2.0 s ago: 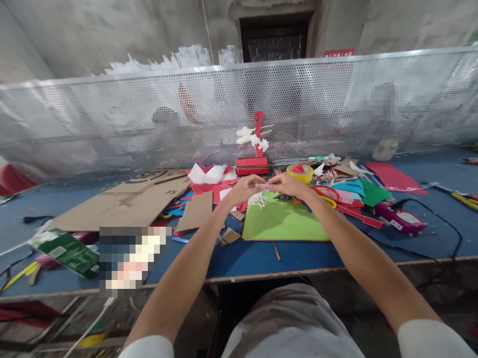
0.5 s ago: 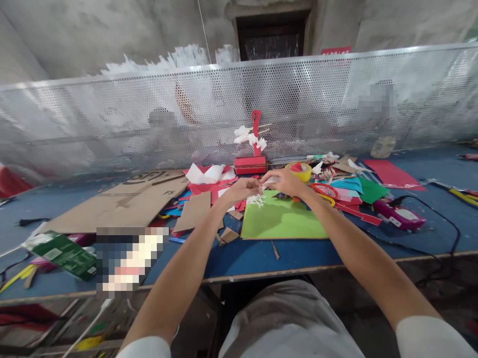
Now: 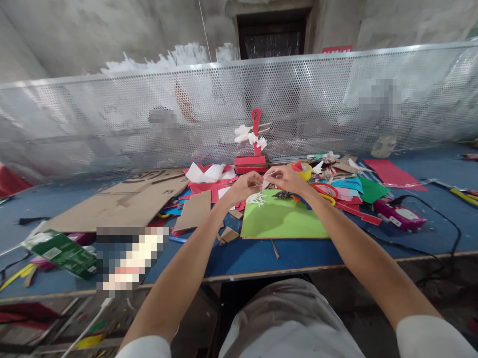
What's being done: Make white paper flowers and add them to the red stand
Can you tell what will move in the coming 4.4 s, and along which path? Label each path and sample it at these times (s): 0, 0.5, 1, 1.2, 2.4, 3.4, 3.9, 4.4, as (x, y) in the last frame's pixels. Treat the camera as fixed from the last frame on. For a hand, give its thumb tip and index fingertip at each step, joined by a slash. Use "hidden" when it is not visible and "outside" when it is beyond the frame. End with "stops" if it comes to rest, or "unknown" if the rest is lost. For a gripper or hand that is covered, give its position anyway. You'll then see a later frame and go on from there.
left hand: (264, 189)/(262, 184) (267, 190)/(267, 183) (264, 183)/(263, 182) (263, 180)/(259, 179) (261, 180)/(258, 175) (254, 184)/(258, 181) (253, 187)/(259, 184) (257, 187)/(258, 188)
right hand: (266, 178)/(264, 180) (267, 177)/(267, 178) (267, 180)/(263, 168) (266, 182)/(260, 169) (261, 185)/(260, 179) (263, 185)/(262, 185) (264, 187)/(263, 185) (263, 192)/(258, 181)

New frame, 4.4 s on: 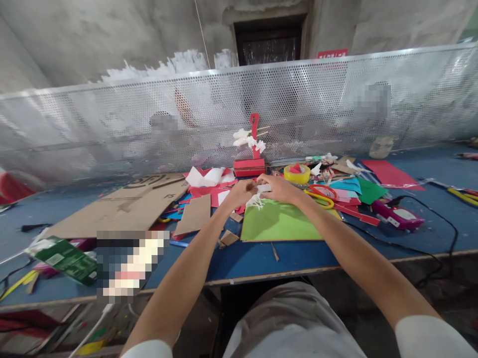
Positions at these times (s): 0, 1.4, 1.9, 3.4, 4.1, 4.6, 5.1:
right hand: (262, 195)/(256, 184) (262, 186)/(261, 186) (261, 185)/(260, 185) (261, 184)/(260, 184) (260, 182)/(267, 192) (263, 180)/(264, 184) (262, 178)/(270, 190)

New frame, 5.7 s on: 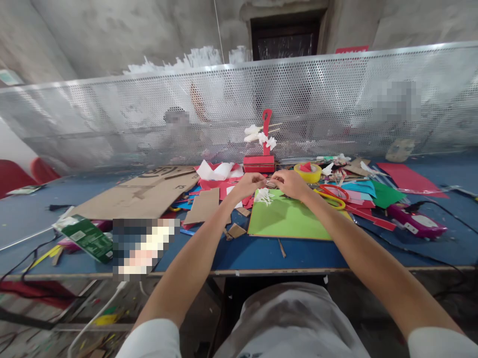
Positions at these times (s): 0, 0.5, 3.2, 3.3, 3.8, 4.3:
white paper sheet: (230, 190) (230, 190) (230, 190) (236, 187) (242, 177) (251, 175)
left hand: (268, 182)/(267, 185) (268, 182)/(266, 186) (232, 191)/(232, 184) (233, 186)/(233, 177) (244, 171)/(244, 170) (252, 171)/(254, 168)
right hand: (271, 181)/(271, 183) (273, 180)/(270, 181) outside/(286, 321) (270, 204)/(279, 199) (320, 187)/(319, 180) (323, 197)/(317, 186)

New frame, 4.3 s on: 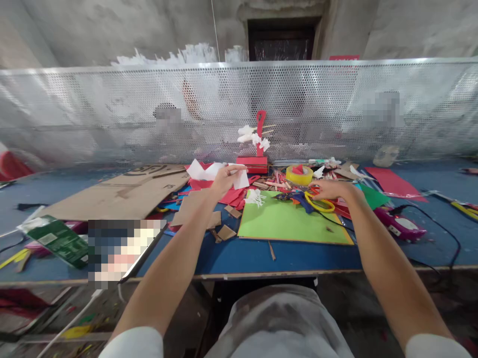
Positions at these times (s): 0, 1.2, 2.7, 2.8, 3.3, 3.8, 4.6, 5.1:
white paper sheet: (239, 177) (245, 166) (247, 170) (247, 169) (247, 166) (252, 169) stops
yellow-handled scissors: (319, 203) (301, 187) (297, 192) stops
left hand: (244, 173)/(246, 169) (251, 173)/(251, 163) (262, 179)/(260, 166) (257, 174)/(258, 164) (254, 174)/(256, 166) (260, 178)/(260, 166) (256, 174)/(258, 164) (253, 174)/(255, 167)
right hand: (314, 199)/(308, 189) (291, 191)/(286, 182) (284, 194)/(279, 188) (284, 193)/(279, 186) (288, 195)/(280, 186) (285, 196)/(278, 188) (285, 193)/(279, 185) (288, 196)/(281, 189)

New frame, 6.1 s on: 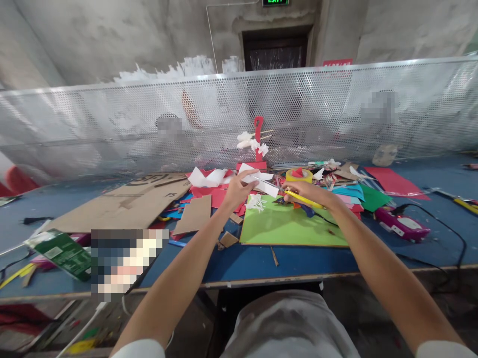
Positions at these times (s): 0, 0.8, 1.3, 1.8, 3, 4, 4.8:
white paper sheet: (256, 177) (253, 176) (259, 182) (261, 187) (252, 199) (215, 212) (215, 209)
yellow-handled scissors: (297, 198) (303, 197) (299, 199) (298, 200) (323, 204) stops
narrow white paper strip: hidden hidden hidden hidden (264, 186) (274, 193) (268, 191)
left hand: (259, 182)/(259, 171) (252, 180)/(254, 173) (260, 187)/(261, 179) (263, 191)/(264, 182) (250, 182)/(254, 175) (225, 197)/(232, 188) (268, 190)/(263, 192)
right hand: (283, 199)/(280, 193) (289, 199)/(283, 193) (287, 203)/(280, 195) (284, 203)/(280, 196) (311, 195)/(306, 189) (272, 186)/(273, 189) (267, 188)/(269, 188)

